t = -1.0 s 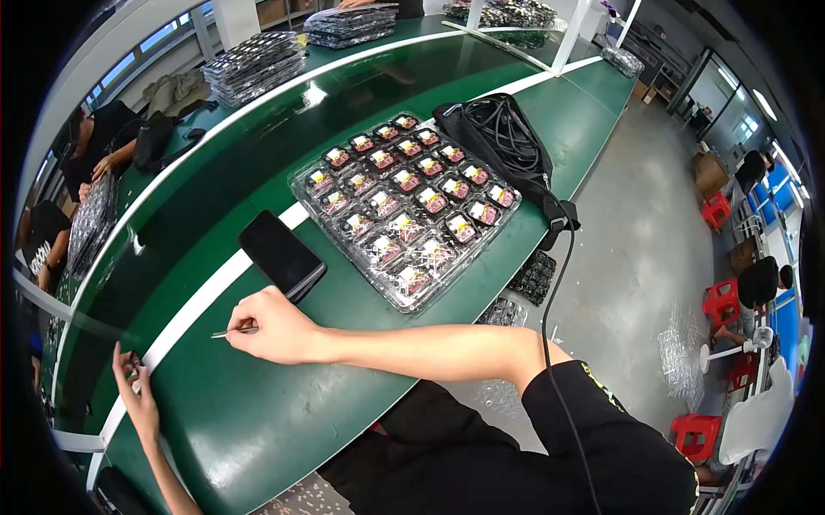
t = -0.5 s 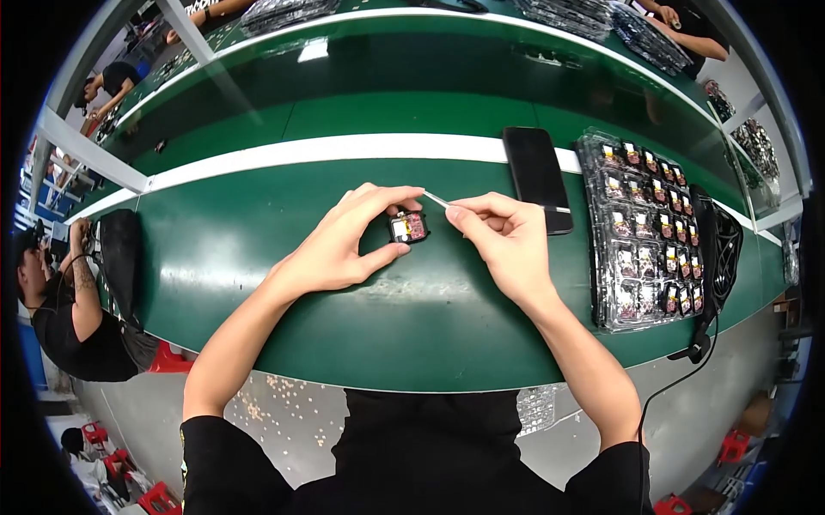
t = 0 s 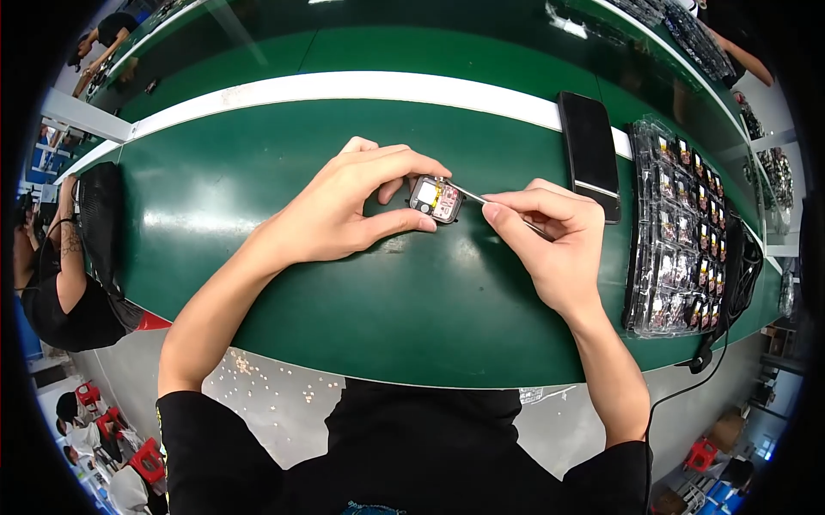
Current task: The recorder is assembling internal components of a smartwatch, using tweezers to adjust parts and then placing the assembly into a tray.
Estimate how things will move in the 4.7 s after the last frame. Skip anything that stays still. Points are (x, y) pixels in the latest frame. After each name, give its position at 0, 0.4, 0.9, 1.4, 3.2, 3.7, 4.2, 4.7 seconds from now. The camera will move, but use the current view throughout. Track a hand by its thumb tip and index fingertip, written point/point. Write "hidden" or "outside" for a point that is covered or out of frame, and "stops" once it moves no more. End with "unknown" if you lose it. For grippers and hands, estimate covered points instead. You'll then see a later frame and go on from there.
open black smartwatch case with red circuit board: (436, 200) (434, 211) (431, 208) (432, 205) (422, 207) (418, 126) (675, 162) (669, 151)
metal tweezers: (496, 209) (490, 218) (489, 218) (485, 219) (488, 177) (474, 185) stops
left hand: (420, 232)/(442, 179) (419, 240)/(443, 189) (415, 237)/(430, 183) (411, 229)/(429, 182) (405, 239)/(433, 187) (428, 166)/(428, 96) (668, 179)/(691, 161) (610, 100)/(619, 76)
right hand: (491, 206)/(487, 197) (481, 218)/(478, 207) (482, 221)/(479, 202) (479, 217)/(475, 200) (491, 186)/(487, 179) (471, 186)/(466, 176) (462, 190)/(453, 186) (464, 190)/(461, 179)

